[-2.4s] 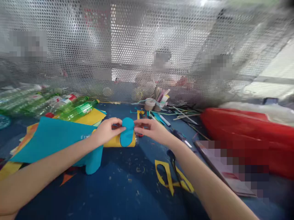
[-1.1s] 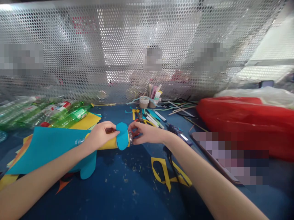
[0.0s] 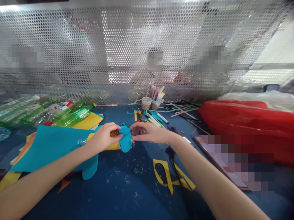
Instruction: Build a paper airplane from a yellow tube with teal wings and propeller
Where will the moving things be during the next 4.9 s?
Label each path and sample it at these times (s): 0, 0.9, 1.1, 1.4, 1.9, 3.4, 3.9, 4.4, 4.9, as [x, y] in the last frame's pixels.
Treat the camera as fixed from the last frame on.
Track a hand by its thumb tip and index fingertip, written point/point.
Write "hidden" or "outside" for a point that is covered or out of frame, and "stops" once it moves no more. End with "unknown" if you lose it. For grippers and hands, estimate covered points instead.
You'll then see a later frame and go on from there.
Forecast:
yellow tube airplane with teal wings: [113, 145] [95, 145] [97, 144] [98, 144] [99, 147] [106, 116] [106, 115] [101, 116] [101, 116]
large teal paper sheet: [51, 144] [51, 144] [51, 144] [51, 144] [51, 144] [51, 144] [51, 144] [51, 144] [80, 143]
left hand: [123, 134]/[122, 135] [112, 131]/[114, 128] [106, 124]/[108, 125] [103, 119]/[101, 122] [101, 118]/[100, 121] [104, 120]/[106, 122] [104, 120]/[101, 111] [92, 133]/[91, 130] [93, 117]/[97, 117]
right hand: [134, 139]/[130, 132] [125, 139]/[121, 136] [125, 139]/[120, 135] [126, 139]/[121, 134] [129, 145]/[126, 124] [138, 119]/[141, 115] [129, 130]/[129, 131] [125, 137]/[125, 139] [122, 134]/[122, 137]

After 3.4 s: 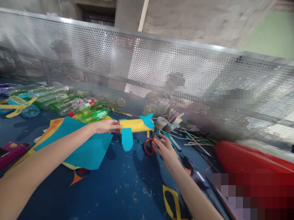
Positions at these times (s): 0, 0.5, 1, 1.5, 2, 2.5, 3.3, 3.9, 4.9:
large teal paper sheet: [85, 148] [85, 148] [85, 148] [101, 143] [102, 146] [88, 132] [88, 147] [76, 142] [76, 142]
left hand: [123, 128]/[123, 129] [120, 126]/[119, 117] [108, 136]/[106, 132] [118, 122]/[118, 123] [113, 135]/[119, 125] [99, 115]/[103, 118] [104, 126]/[109, 124] [119, 124]/[119, 121] [102, 133]/[105, 130]
right hand: [155, 137]/[157, 134] [144, 145]/[142, 145] [139, 150]/[138, 152] [139, 147]/[135, 149] [132, 154]/[133, 152] [131, 155]/[130, 162] [132, 156]/[132, 162] [132, 156]/[132, 162] [160, 144]/[157, 142]

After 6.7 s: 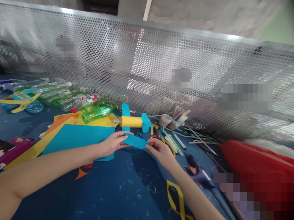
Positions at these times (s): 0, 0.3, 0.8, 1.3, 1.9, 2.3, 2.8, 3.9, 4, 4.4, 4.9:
small teal paper strip: [136, 142] [135, 145] [135, 147] [134, 146] [136, 146] [133, 135] [133, 126] [135, 132] [135, 132] [135, 132] [136, 136]
scissors with red and yellow handles: [160, 138] [160, 138] [160, 138] [160, 143] [165, 141] [160, 143] [148, 148] [147, 147] [147, 147] [146, 146] [152, 143]
left hand: [130, 135]/[133, 133] [132, 141]/[134, 137] [133, 144]/[134, 143] [133, 145]/[132, 142] [137, 145]/[137, 145] [136, 132]/[135, 135] [133, 124]/[134, 126] [136, 128]/[137, 131] [136, 128]/[136, 132] [135, 128]/[136, 131] [137, 132]/[137, 132]
right hand: [146, 145]/[146, 143] [147, 142]/[145, 142] [153, 138]/[150, 139] [162, 143]/[166, 145] [163, 140]/[166, 150] unknown

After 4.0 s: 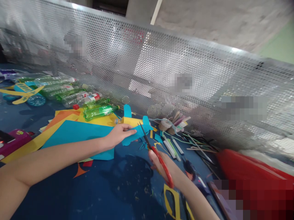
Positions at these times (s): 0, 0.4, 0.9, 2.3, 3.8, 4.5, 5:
scissors with red and yellow handles: [152, 150] [151, 149] [157, 146] [153, 150] [151, 150] [151, 150] [151, 154]
left hand: [138, 130]/[138, 133] [137, 130]/[137, 133] [138, 134]/[138, 134] [136, 126]/[136, 127] [136, 128]/[135, 127] [136, 128]/[133, 129] [139, 131]/[137, 134]
right hand: [148, 151]/[152, 163] [147, 150]/[155, 162] [152, 145]/[154, 160] [151, 149]/[150, 162] [148, 150]/[153, 164] [146, 150]/[157, 162] [147, 154]/[144, 165]

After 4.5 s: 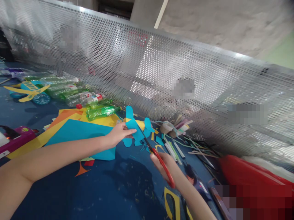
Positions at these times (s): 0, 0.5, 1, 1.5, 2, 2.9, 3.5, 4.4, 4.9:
small teal paper strip: [136, 131] [138, 135] [139, 139] [138, 139] [138, 139] [139, 139] [140, 141] [141, 147] [142, 148]
scissors with red and yellow handles: [153, 152] [153, 155] [152, 155] [151, 154] [151, 154] [151, 154] [151, 153] [164, 151] [169, 154]
left hand: [138, 130]/[135, 131] [141, 133]/[139, 136] [143, 137]/[141, 140] [142, 137]/[141, 140] [143, 137]/[141, 139] [140, 128]/[138, 138] [139, 130]/[139, 140] [142, 146]/[137, 144] [139, 142]/[138, 148]
right hand: [148, 152]/[158, 165] [148, 156]/[145, 166] [147, 155]/[144, 166] [148, 153]/[151, 168] [147, 152]/[151, 165] [146, 152]/[150, 169] [146, 152]/[151, 165] [165, 151]/[167, 151] [149, 148]/[150, 148]

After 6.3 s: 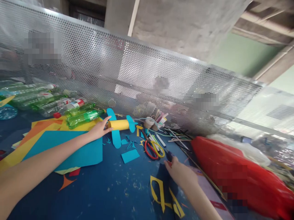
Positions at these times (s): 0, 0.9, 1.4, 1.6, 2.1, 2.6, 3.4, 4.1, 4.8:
yellow tube airplane with teal wings: [119, 125] [118, 126] [119, 127] [119, 126] [126, 135] [125, 138] stops
dark blue hot glue gun: [171, 159] [171, 159] [173, 162] [174, 158] [140, 140] [133, 143] [132, 144] [138, 141] [131, 145]
left hand: [113, 128]/[111, 117] [113, 129]/[111, 118] [113, 130]/[110, 118] [113, 130]/[110, 116] [120, 141]/[121, 126] [120, 144]/[122, 129] [120, 144]/[123, 128] [120, 144]/[122, 128] [121, 146]/[123, 132]
right hand: [167, 160]/[171, 164] [167, 165]/[171, 166] [165, 160]/[166, 157] [165, 158]/[165, 152] [140, 144]/[138, 150] [133, 146]/[135, 159] [133, 148]/[136, 165] [138, 145]/[143, 160] [131, 149]/[136, 166]

